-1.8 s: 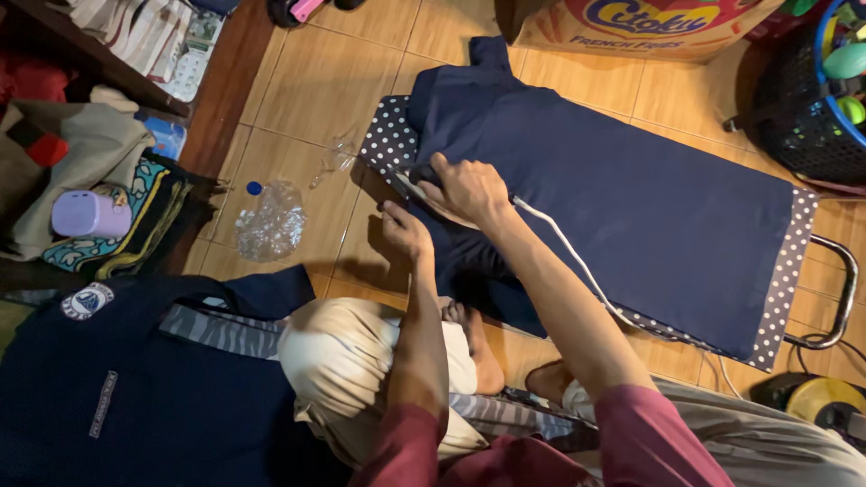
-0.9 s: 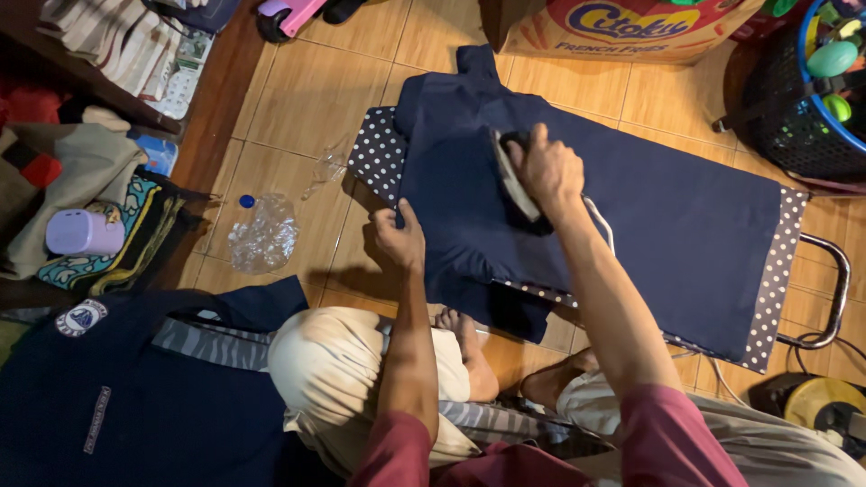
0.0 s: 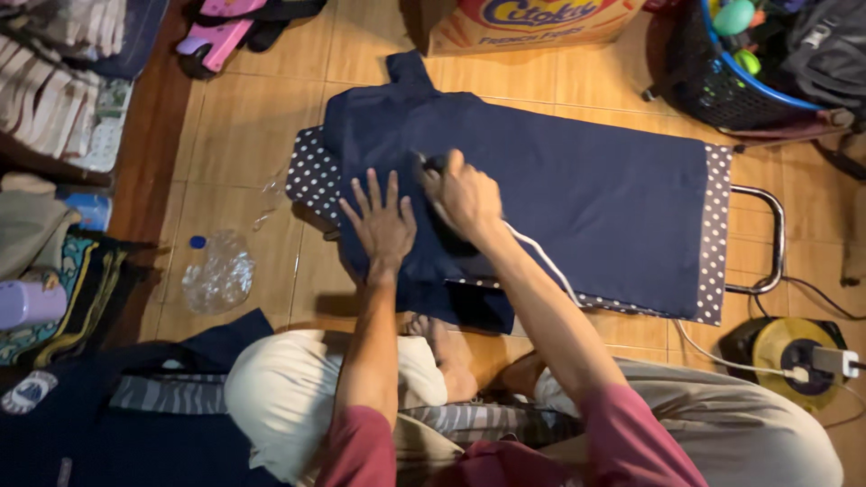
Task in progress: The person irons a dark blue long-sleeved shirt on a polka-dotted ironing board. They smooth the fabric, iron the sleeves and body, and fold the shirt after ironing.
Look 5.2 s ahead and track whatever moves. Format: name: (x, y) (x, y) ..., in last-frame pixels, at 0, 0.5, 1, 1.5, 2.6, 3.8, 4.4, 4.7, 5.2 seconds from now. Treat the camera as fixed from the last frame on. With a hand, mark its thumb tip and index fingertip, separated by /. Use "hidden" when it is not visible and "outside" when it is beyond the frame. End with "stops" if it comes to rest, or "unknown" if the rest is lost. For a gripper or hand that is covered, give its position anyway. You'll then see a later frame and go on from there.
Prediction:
black clothes iron with white cord: (447, 193) (570, 171) (653, 207) (508, 228) (518, 263) (461, 191) (604, 162) (674, 187) (631, 203)
left hand: (406, 198)/(391, 172) (405, 201)/(391, 175) (404, 199)/(391, 172) (405, 194)/(392, 169) (406, 192)/(392, 167) (400, 195)/(382, 171) (400, 196)/(382, 171) (400, 196)/(382, 170) (392, 200)/(368, 177)
right hand: (432, 173)/(458, 170) (576, 134)/(604, 139) (662, 173)/(692, 174) (490, 215)/(513, 206) (503, 264)/(509, 246) (437, 178)/(462, 167) (609, 117)/(635, 127) (691, 150)/(717, 158) (634, 172)/(665, 172)

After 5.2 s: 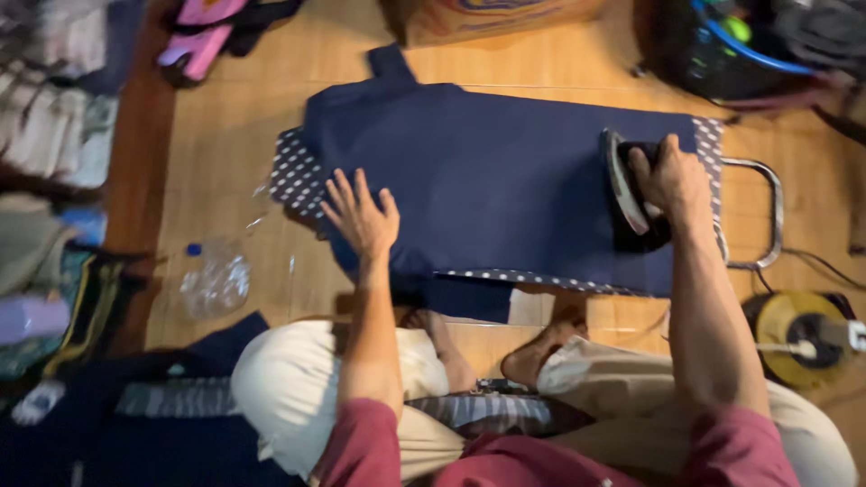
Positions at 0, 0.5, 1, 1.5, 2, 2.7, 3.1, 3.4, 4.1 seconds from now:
black clothes iron with white cord: (629, 187) (404, 192) (356, 206) (334, 185) (335, 189) (430, 227) (410, 205) (448, 211) (435, 165)
dark blue long-sleeved shirt: (487, 189) (504, 188) (507, 191) (498, 191) (499, 189) (491, 189) (490, 191) (488, 195) (496, 191)
left hand: (384, 192)/(358, 171) (311, 224)/(319, 224) (315, 228)/(332, 227) (326, 218)/(335, 226) (327, 218)/(333, 224) (332, 203)/(318, 210) (325, 207)/(316, 215) (326, 209)/(313, 209) (371, 197)/(352, 172)
right hand: (631, 154)/(664, 152) (383, 195)/(402, 169) (329, 204)/(349, 181) (306, 175)/(328, 155) (304, 183)/(325, 162) (412, 224)/(438, 204) (386, 185)/(415, 175) (433, 188)/(461, 178) (418, 130)/(445, 125)

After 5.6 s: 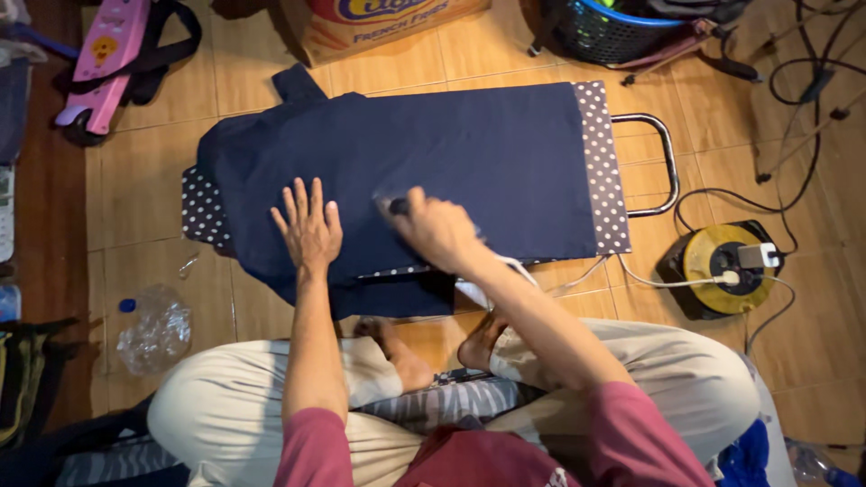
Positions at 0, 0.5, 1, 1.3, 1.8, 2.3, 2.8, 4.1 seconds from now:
black clothes iron with white cord: (419, 223) (531, 191) (484, 204) (428, 184) (574, 173) (437, 251) (546, 222) (673, 123)
right hand: (396, 215)/(421, 205) (528, 161)/(555, 159) (467, 186)/(498, 183) (409, 155)/(433, 153) (572, 141)/(597, 138) (407, 256)/(424, 235) (529, 214)/(539, 202) (675, 146)/(683, 141)

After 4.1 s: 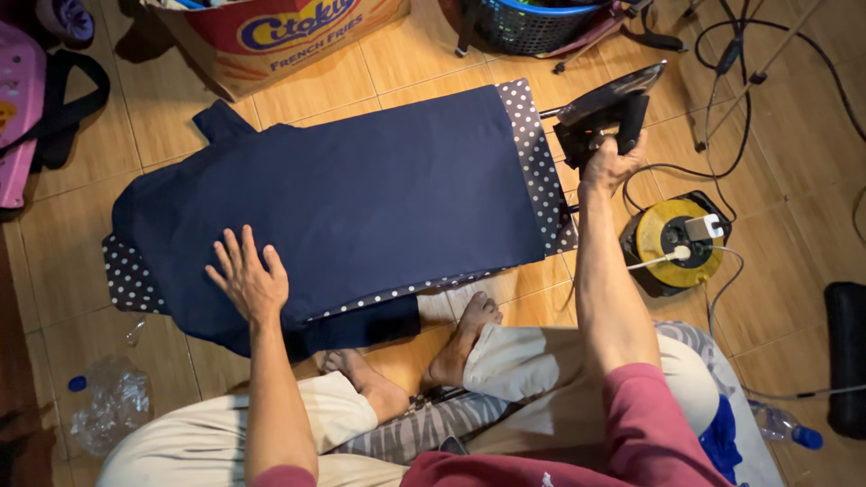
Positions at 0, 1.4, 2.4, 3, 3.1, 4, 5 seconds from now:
dark blue long-sleeved shirt: (332, 214) (320, 221) (277, 209) (274, 222) (272, 223) (293, 204) (269, 187)
left hand: (269, 248)/(245, 226) (275, 240)/(236, 221) (224, 190)/(195, 179) (251, 314)/(226, 328) (250, 308)/(235, 310) (246, 269)/(234, 264) (122, 175)/(136, 166)
right hand: (609, 138)/(615, 133) (413, 200)/(425, 164) (285, 301)/(299, 271) (309, 327)/(308, 308) (327, 331)/(321, 314) (360, 270)/(364, 253) (344, 205)/(360, 162)

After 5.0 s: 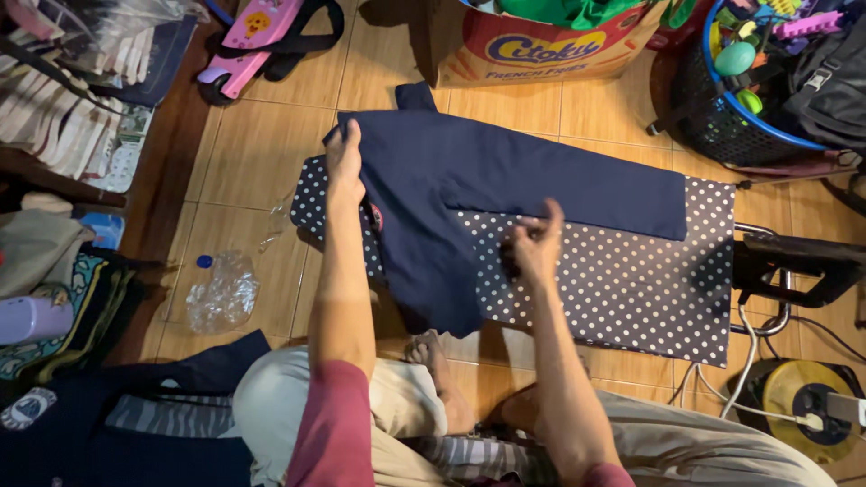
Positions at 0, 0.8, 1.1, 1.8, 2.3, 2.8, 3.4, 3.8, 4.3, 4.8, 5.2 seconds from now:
dark blue long-sleeved shirt: (453, 183) (378, 152) (396, 249) (457, 257) (454, 252) (445, 245) (448, 230) (447, 219) (413, 211) (410, 209) (419, 214)
left hand: (352, 123)/(359, 118) (220, 112)/(244, 81) (310, 346)/(313, 289) (398, 294)/(393, 263) (524, 317)/(521, 329) (495, 255)/(503, 257) (438, 189)/(444, 184) (496, 298)/(512, 260) (408, 264)/(413, 258) (425, 274)/(426, 246) (617, 283)/(618, 251)
right hand: (518, 229)/(550, 198) (623, 160)/(626, 152) (574, 187)/(587, 161) (645, 290)/(640, 275) (630, 274)/(639, 261) (626, 291)/(634, 265) (681, 292)/(693, 270) (691, 288)/(731, 275) (649, 274)/(657, 254) (624, 282)/(628, 265) (631, 291)/(627, 284)

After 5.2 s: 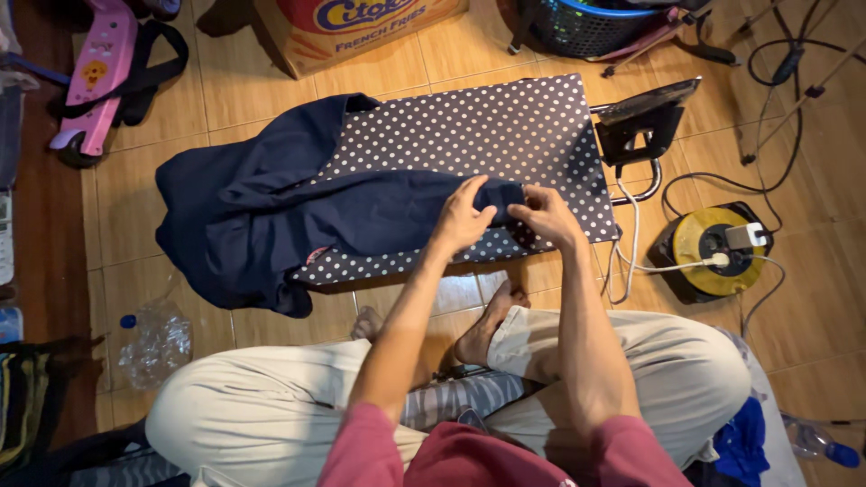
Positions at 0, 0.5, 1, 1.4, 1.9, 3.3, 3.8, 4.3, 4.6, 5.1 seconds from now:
dark blue long-sleeved shirt: (287, 206) (288, 206) (277, 210) (282, 207) (279, 214) (270, 218) (270, 218) (270, 217) (274, 216) (265, 220)
left hand: (492, 207)/(484, 177) (490, 207)/(489, 199) (479, 227)/(464, 202) (472, 234)/(467, 216) (469, 234)/(464, 220) (455, 242)/(458, 237) (454, 243)/(458, 236) (465, 243)/(467, 238) (465, 242)/(468, 240) (456, 236)/(463, 226)
right hand: (513, 210)/(510, 205) (513, 193)/(516, 189) (496, 224)/(494, 214) (486, 229)/(487, 222) (478, 229)/(480, 221) (473, 244)/(477, 245) (472, 248)/(469, 240) (476, 240)/(485, 241) (472, 240)/(490, 237) (487, 224)/(494, 223)

